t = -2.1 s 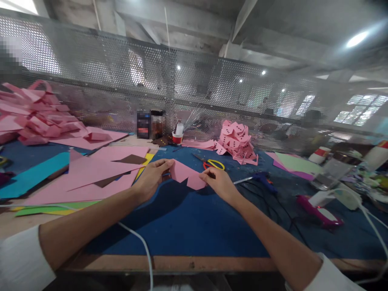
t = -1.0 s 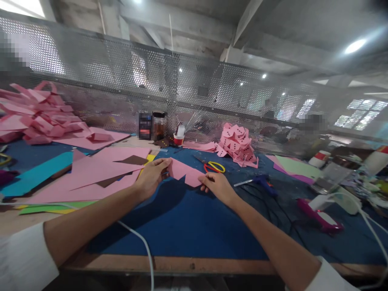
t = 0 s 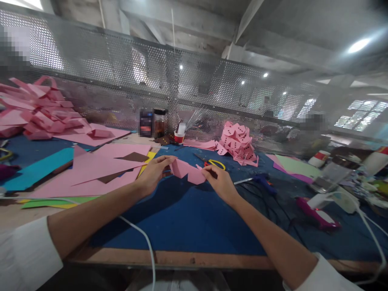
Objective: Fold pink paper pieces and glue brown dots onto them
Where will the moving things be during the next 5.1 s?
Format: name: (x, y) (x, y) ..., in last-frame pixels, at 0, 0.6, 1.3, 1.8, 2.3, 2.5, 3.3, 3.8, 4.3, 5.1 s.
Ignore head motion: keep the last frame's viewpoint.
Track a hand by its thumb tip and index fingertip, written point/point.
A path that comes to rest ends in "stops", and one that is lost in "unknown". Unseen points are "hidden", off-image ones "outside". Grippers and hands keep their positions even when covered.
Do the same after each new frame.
pink paper glasses: (187, 171) (188, 170) (191, 173) (192, 175) (194, 176) (193, 176) (188, 177) (190, 172) stops
left hand: (176, 159)/(177, 160) (177, 160)/(179, 159) (182, 168)/(183, 168) (185, 170)/(186, 171) (193, 183)/(194, 175) (191, 182)/(191, 180) (192, 181)/(191, 181) (192, 181)/(191, 181) (191, 180)/(190, 183) (190, 179)/(190, 179)
right hand: (202, 171)/(201, 173) (205, 171)/(201, 172) (211, 164)/(207, 163) (204, 167)/(203, 165) (197, 176)/(198, 168) (194, 179)/(195, 177) (195, 177)/(195, 178) (195, 177)/(194, 180) (193, 179)/(194, 182) (195, 180)/(192, 178)

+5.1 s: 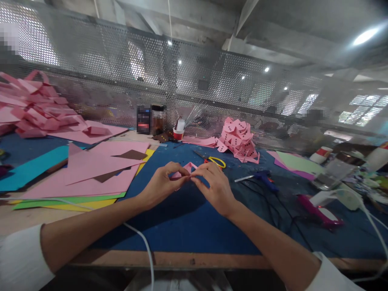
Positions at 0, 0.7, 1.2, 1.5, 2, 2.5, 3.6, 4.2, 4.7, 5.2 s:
pink paper glasses: (188, 169) (189, 169) (190, 169) (189, 169) (188, 168) (188, 169) (190, 168) (190, 167) (188, 168) (184, 188)
left hand: (189, 177)/(189, 178) (189, 179)/(190, 179) (188, 178)/(188, 178) (188, 179)/(188, 179) (187, 178)/(186, 178) (188, 179)/(188, 180) (187, 176)/(188, 178) (188, 178)/(189, 180) (191, 184)/(195, 185) (186, 180)/(196, 176)
right hand: (195, 179)/(191, 177) (195, 179)/(192, 177) (194, 179)/(193, 178) (193, 179)/(192, 179) (195, 176)/(192, 179) (193, 180)/(192, 181) (195, 177)/(194, 176) (197, 175)/(195, 177) (199, 170)/(202, 167) (204, 167)/(202, 169)

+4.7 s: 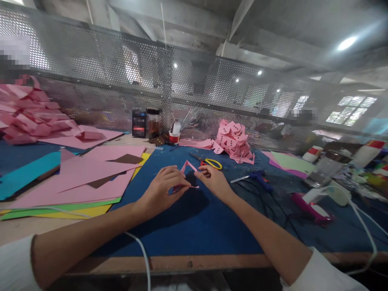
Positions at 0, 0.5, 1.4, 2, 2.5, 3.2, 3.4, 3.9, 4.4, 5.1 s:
pink paper glasses: (185, 171) (180, 191) (167, 219) (175, 224) (176, 228) (174, 229) (176, 229) (173, 227) (169, 225) (170, 226)
left hand: (188, 186)/(191, 187) (183, 183)/(192, 178) (185, 176)/(186, 177) (185, 181)/(185, 182) stops
right hand: (196, 173)/(198, 170) (201, 169)/(199, 171) (195, 175)/(190, 172) (191, 179)/(187, 177) (189, 181)/(188, 181) (189, 184)/(187, 183) (189, 185)/(186, 184) (189, 185)/(185, 184) (191, 183)/(186, 183) (189, 183)/(188, 182)

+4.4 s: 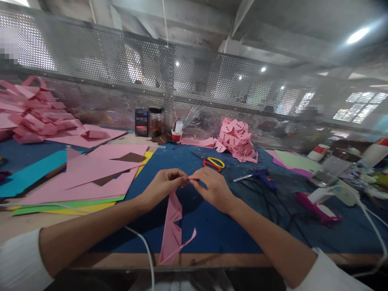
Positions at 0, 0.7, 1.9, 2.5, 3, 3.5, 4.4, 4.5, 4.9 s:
pink paper glasses: (172, 223) (172, 224) (171, 223) (166, 220) (168, 222) (169, 222) (178, 220) (179, 220) (183, 207)
left hand: (187, 179)/(188, 182) (187, 180)/(188, 182) (186, 181)/(187, 184) (185, 179)/(187, 183) (186, 181)/(188, 183) (187, 181)/(188, 184) (187, 180)/(187, 183) (186, 179)/(186, 182) (182, 168)/(179, 173)
right hand: (193, 182)/(189, 181) (191, 182)/(191, 180) (190, 183)/(191, 184) (192, 180)/(191, 181) (193, 180)/(191, 182) (193, 177)/(193, 181) (194, 175)/(192, 180) (197, 172)/(192, 176) (207, 163)/(204, 163)

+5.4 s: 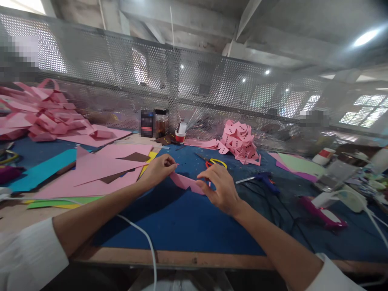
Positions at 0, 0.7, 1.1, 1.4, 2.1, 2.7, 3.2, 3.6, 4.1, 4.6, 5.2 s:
pink paper glasses: (188, 184) (191, 179) (190, 180) (191, 180) (190, 179) (172, 143) (189, 169) (199, 191) stops
blue hot glue gun: (266, 179) (266, 179) (266, 179) (266, 179) (266, 179) (266, 179) (263, 171) (264, 174) (261, 176) stops
left hand: (180, 164)/(175, 166) (180, 162)/(175, 169) (178, 162)/(173, 170) (178, 161)/(176, 166) (177, 170)/(180, 171) (158, 146)/(161, 146) (172, 165)/(176, 166) (181, 183)/(188, 183) (182, 174)/(186, 174) (168, 166)/(172, 166) (175, 170)/(177, 172)
right hand: (198, 183)/(198, 180) (212, 164)/(208, 171) (210, 166)/(207, 173) (212, 164)/(209, 170) (263, 174)/(263, 173) (269, 181)/(274, 179) (264, 173)/(269, 172) (265, 177)/(270, 175) (265, 180)/(270, 178) (238, 169)/(236, 171) (223, 175)/(220, 174)

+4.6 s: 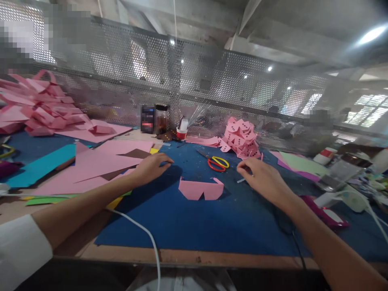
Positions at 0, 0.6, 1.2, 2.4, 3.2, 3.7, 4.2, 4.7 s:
cut pink paper sheet: (102, 163) (102, 163) (102, 163) (102, 163) (102, 163) (102, 163) (104, 148) (108, 153)
left hand: (170, 164)/(174, 164) (177, 168)/(179, 169) (168, 160)/(169, 160) (171, 161)/(170, 162) (153, 154)/(150, 145) (150, 156)/(148, 158) (138, 145)/(135, 145) (140, 145)/(138, 144)
right hand: (242, 169)/(240, 170) (226, 174)/(223, 172) (225, 178)/(221, 176) (222, 179)/(219, 177) (224, 175)/(221, 174) (225, 174)/(221, 173) (225, 173)/(220, 173) (213, 185)/(211, 185)

